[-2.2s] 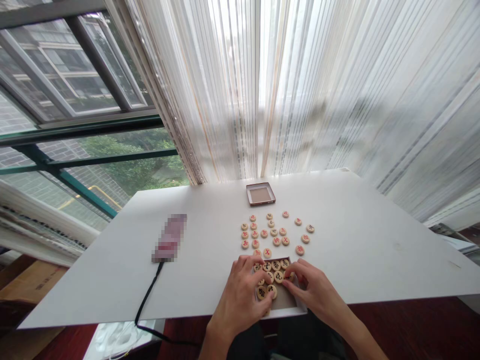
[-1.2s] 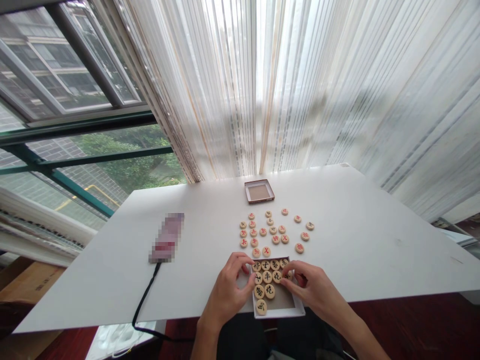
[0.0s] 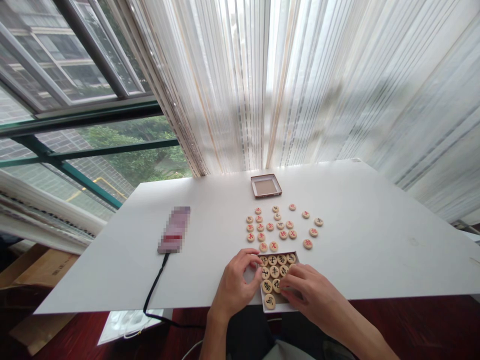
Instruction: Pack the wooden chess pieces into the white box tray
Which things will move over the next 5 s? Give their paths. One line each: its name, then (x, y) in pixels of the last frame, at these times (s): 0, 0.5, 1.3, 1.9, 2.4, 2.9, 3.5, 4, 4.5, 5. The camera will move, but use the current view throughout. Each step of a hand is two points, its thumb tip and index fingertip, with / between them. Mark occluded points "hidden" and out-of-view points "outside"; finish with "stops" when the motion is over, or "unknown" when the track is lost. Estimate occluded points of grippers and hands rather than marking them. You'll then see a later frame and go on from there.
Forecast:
round wooden chess piece with black character: (277, 217) (277, 217) (277, 217) (277, 218) (293, 254) (294, 261) (289, 264) (288, 265) (293, 257) (297, 255)
left hand: (259, 268)/(264, 266) (259, 268)/(263, 266) (254, 262)/(258, 263) (253, 261)/(257, 260) (254, 262)/(257, 261) (272, 268)/(275, 267) (285, 269)/(287, 256) (286, 271)/(287, 260) (260, 263)/(264, 260) (262, 267)/(266, 263)
right hand: (286, 290)/(283, 295) (294, 261)/(291, 263) (278, 203)/(273, 207) (276, 217)/(279, 217) (295, 261)/(288, 250) (295, 269)/(289, 255) (293, 270)/(284, 254) (294, 271)/(286, 257) (298, 264)/(293, 254) (299, 261)/(292, 248)

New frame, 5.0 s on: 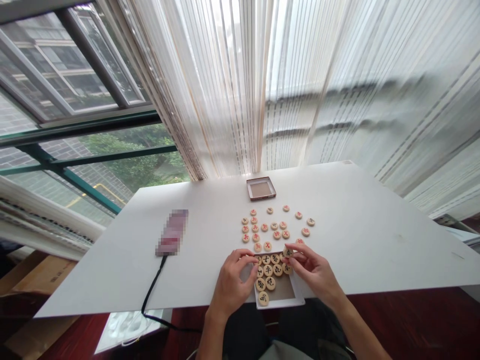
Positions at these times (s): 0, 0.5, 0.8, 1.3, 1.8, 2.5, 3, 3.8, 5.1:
round wooden chess piece with black character: (288, 253) (287, 253) (287, 253) (288, 254) (287, 256) (282, 259) (275, 259) (278, 279) (271, 296)
left hand: (255, 266)/(260, 262) (254, 266)/(259, 262) (254, 266)/(259, 262) (254, 265)/(259, 261) (255, 266)/(259, 262) (259, 271)/(260, 263) (260, 296)/(266, 273) (259, 293)/(266, 281) (259, 291)/(267, 281)
right hand: (290, 259)/(285, 247) (288, 261)/(284, 248) (289, 262)/(285, 249) (288, 260)/(283, 245) (288, 264)/(286, 251) (284, 263)/(278, 252) (282, 262)/(275, 252) (279, 284)/(274, 274) (279, 290)/(279, 298)

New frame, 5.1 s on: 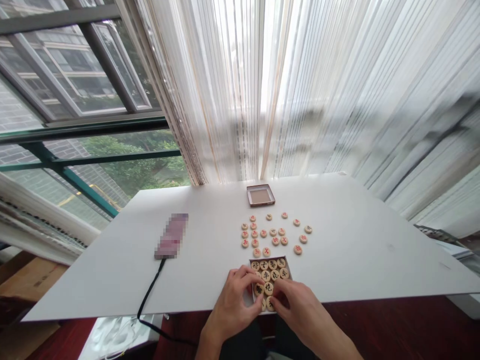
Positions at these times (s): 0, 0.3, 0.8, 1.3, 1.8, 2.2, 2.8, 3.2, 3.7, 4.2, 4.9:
round wooden chess piece with black character: (273, 232) (273, 232) (273, 232) (273, 232) (273, 232) (274, 232) (272, 226) (284, 244) (286, 259) (291, 268) (297, 270)
left hand: (259, 298)/(267, 287) (267, 298)/(268, 288) (274, 306)/(275, 297) (261, 275)/(264, 272) (270, 235)/(272, 233) (277, 234)/(276, 234) (273, 230)/(271, 226) (286, 251)/(285, 241) (286, 266)/(289, 254) (259, 275)/(262, 268) (259, 280)/(262, 276)
right hand: (279, 297)/(278, 305) (290, 290)/(287, 296) (292, 292)/(291, 296) (298, 270)/(296, 276) (300, 265)/(314, 282) (301, 266)/(314, 282) (300, 266)/(312, 282) (299, 254)/(296, 244) (290, 260)/(286, 255) (295, 274)/(291, 268) (300, 270)/(296, 268)

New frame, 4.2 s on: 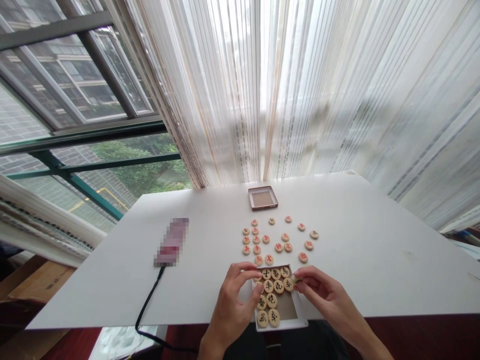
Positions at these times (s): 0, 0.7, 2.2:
round wooden chess piece with black character: (295, 279) (301, 281) (294, 222)
left hand: (260, 286)/(263, 279) (260, 292)/(263, 287) (247, 275)/(249, 275)
right hand: (299, 286)/(295, 278) (304, 282)/(300, 279) (297, 224)/(294, 222)

